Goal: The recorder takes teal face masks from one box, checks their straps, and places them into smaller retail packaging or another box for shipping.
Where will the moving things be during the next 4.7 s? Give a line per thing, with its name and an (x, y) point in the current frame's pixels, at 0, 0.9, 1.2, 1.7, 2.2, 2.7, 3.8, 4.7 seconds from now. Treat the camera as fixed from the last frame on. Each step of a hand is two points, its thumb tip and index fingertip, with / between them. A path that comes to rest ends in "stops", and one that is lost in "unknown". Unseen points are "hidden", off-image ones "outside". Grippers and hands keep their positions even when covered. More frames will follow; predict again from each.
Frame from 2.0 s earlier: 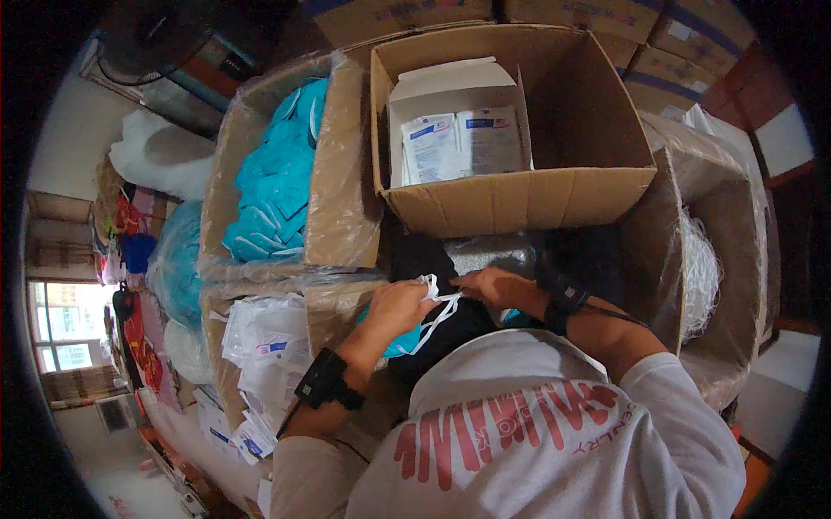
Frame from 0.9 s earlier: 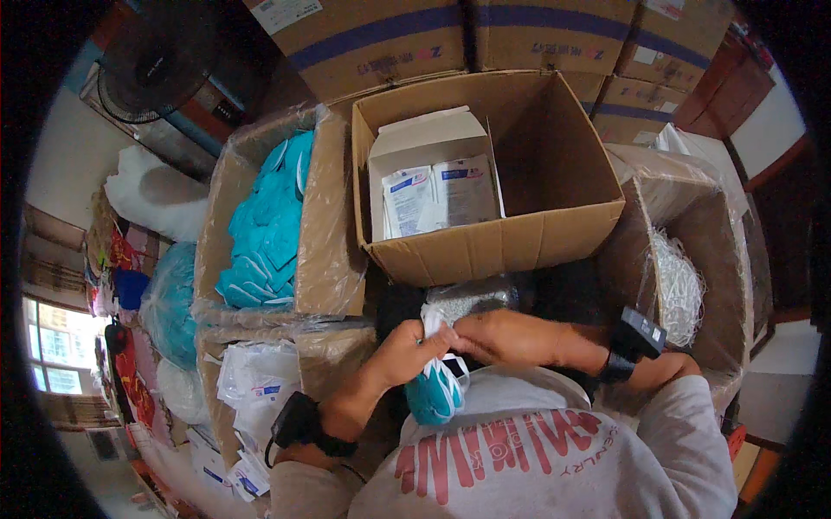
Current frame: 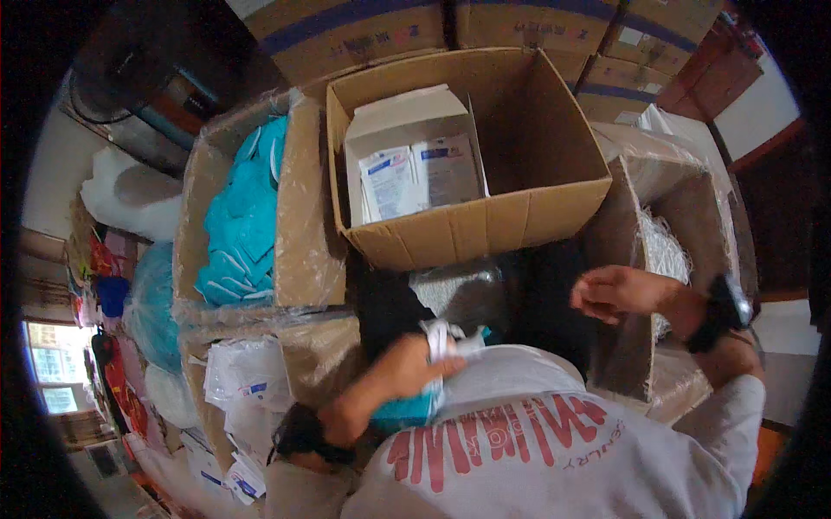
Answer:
teal face masks: (409, 406) (395, 331) (400, 267) (376, 262) (408, 293) (265, 247) hidden hidden
white elastic mask straps: (444, 343) (420, 302) (425, 302) (431, 302) (416, 328) (632, 198) hidden hidden
white printed mask pouches: (447, 171) (447, 171) (447, 171) (447, 171) (447, 171) (447, 171) (446, 161) (437, 314)
left hand: (460, 367)/(449, 361) (387, 247)/(391, 271) (358, 205)/(378, 231) (290, 201)/(323, 223) (343, 214)/(369, 217) (200, 249)/(224, 248) (423, 147)/(414, 154) (452, 284)/(446, 282)
right hand: (583, 294)/(581, 308) (425, 306)/(428, 304) (357, 354)/(372, 366) (400, 215)/(376, 244) (373, 256)/(372, 274) (651, 193)/(634, 193) (613, 246)/(615, 248) (463, 293)/(474, 286)

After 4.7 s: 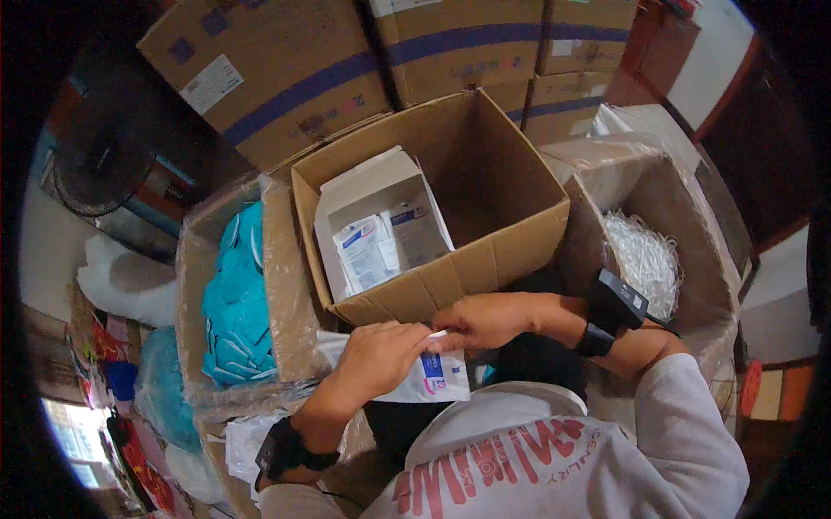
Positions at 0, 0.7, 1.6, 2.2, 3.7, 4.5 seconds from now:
white printed mask pouches: (413, 372) (430, 400) (397, 370) (374, 358) (216, 383) (285, 437)
teal face masks: hidden hidden (412, 354) (481, 313) (515, 240) (445, 299)
white elastic mask straps: hidden hidden hidden (435, 316) (511, 289) (451, 342)
left hand: (426, 342)/(421, 341) (428, 342)/(430, 345) (372, 323)/(375, 321) (335, 330)/(338, 329) (206, 414)/(212, 403) (314, 428)/(305, 419)
right hand: (436, 349)/(448, 339) (461, 378)/(464, 368) (423, 363)/(425, 352) (465, 244)/(455, 259) (530, 217)/(520, 219) (453, 270)/(448, 275)

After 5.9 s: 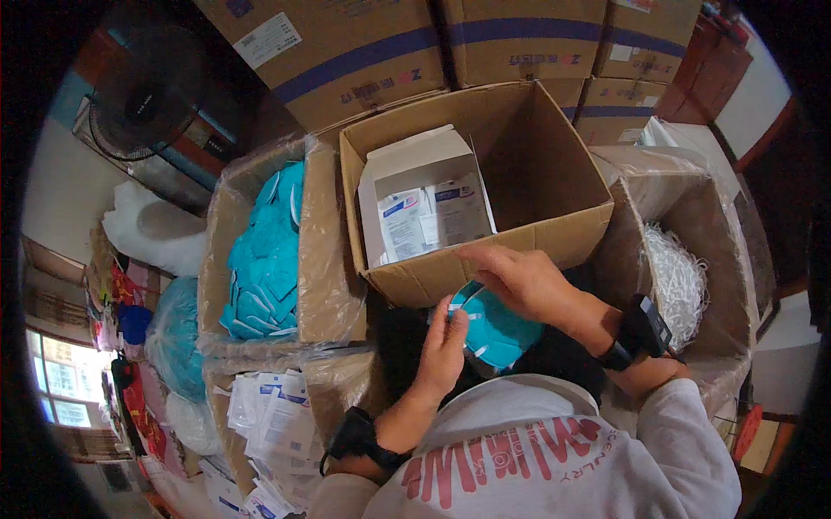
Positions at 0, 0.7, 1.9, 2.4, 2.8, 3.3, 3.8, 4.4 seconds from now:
teal face masks: (496, 327) (489, 326) (483, 323) (456, 312) (460, 316) (365, 313) (401, 416) (401, 409)
white elastic mask straps: hidden (474, 382) hidden (488, 357) (480, 343) (437, 301) (467, 350) (433, 338)
left hand: (454, 311)/(463, 294) (453, 305)/(466, 293) (468, 298)/(465, 268) (451, 253)/(447, 258) (459, 267)/(454, 266) (334, 241)/(354, 262) (458, 392)/(452, 380) (429, 358)/(439, 374)
right hand: (484, 278)/(467, 253) (467, 279)/(453, 263) (486, 307)/(477, 293) (475, 321)/(459, 304) (465, 323)/(470, 315) (509, 302)/(509, 319) (489, 323)/(476, 328) (470, 335)/(463, 343)

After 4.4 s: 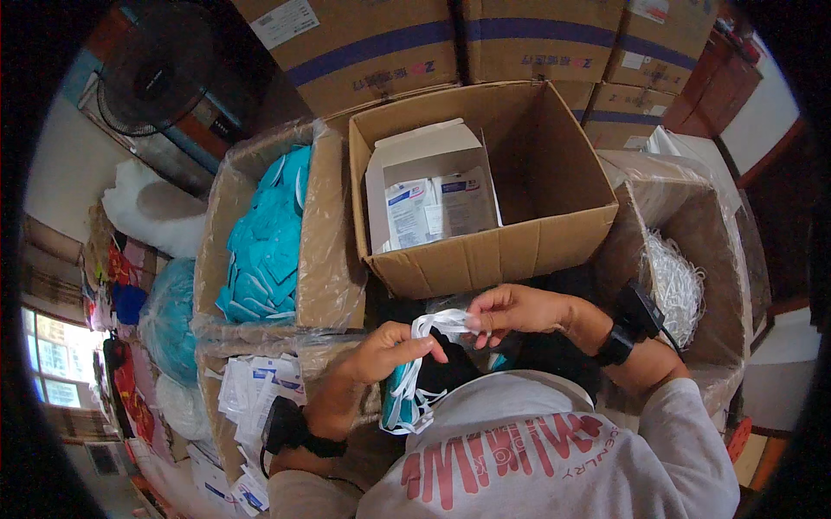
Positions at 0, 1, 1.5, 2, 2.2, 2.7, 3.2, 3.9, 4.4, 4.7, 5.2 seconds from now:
teal face masks: (401, 396) (390, 397) (430, 378) (408, 379) (375, 370) (399, 273) (360, 248) (380, 351) (440, 403) (431, 433) (401, 461)
white elastic mask straps: (436, 324) (435, 328) (447, 327) (473, 394) (402, 360) (455, 321) (430, 308) (426, 344) (410, 329) (445, 374) (463, 421)
left hand: (432, 345)/(441, 361) (422, 346)/(421, 367) (451, 337)/(453, 330) (459, 413)/(456, 410) (364, 333)/(370, 335) (329, 181)/(351, 202) (289, 179)/(307, 186) (405, 296)/(403, 274) (415, 327)/(443, 333) (450, 393)/(448, 412) (469, 441)/(465, 443)
right hand: (474, 323)/(466, 332) (467, 316)/(470, 336) (458, 346)/(466, 344) (579, 387)/(576, 390) (601, 307)/(605, 323) (460, 257)/(441, 288) (455, 319)/(444, 345) (456, 324)/(459, 331) (449, 341)/(447, 335) (500, 388)/(508, 384) (620, 358)/(621, 364)

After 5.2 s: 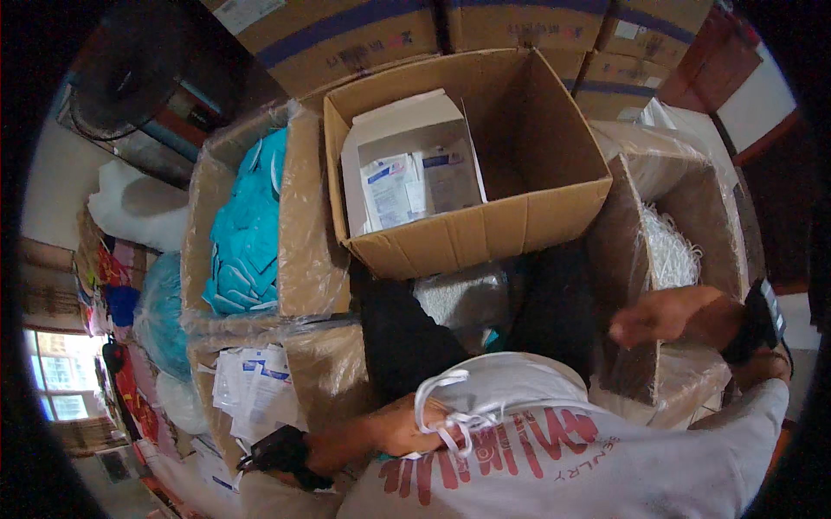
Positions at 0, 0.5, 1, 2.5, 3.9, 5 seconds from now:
teal face masks: (386, 454) (387, 347) (381, 318) (391, 233) hidden hidden
white elastic mask straps: (448, 411) (428, 348) (424, 314) (360, 313) hidden hidden
left hand: (454, 433)/(450, 434) (437, 299)/(423, 283) (371, 241)/(381, 266) (338, 184)/(351, 185) (425, 169)/(416, 163) (431, 162)/(419, 153)
right hand: (614, 350)/(615, 354) (486, 287)/(480, 293) (426, 312)/(428, 315) (338, 318)/(353, 336) (519, 222)/(515, 214) (547, 248)/(543, 249)

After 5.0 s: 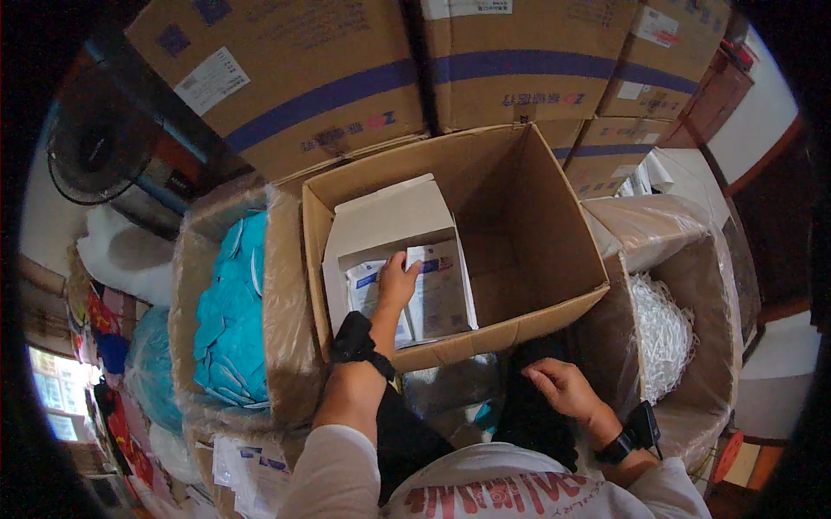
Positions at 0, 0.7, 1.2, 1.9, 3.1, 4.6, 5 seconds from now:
white printed mask pouches: (436, 288) (370, 314) (380, 410) (429, 502) (396, 490) (355, 477) (377, 495)
teal face masks: hidden hidden hidden hidden (429, 451) (377, 451) (396, 458)
left hand: (417, 266)/(405, 253) (299, 279)/(296, 250) (325, 357)/(306, 330) (457, 451)/(454, 446) (366, 417)/(369, 408) (329, 448)/(331, 437) (352, 446)/(356, 438)
right hand: (534, 377)/(530, 374) (511, 357)/(536, 292) (473, 379)/(474, 367) (478, 455)/(492, 439) (426, 466)/(437, 442) (418, 460)/(398, 440) (427, 476)/(418, 456)

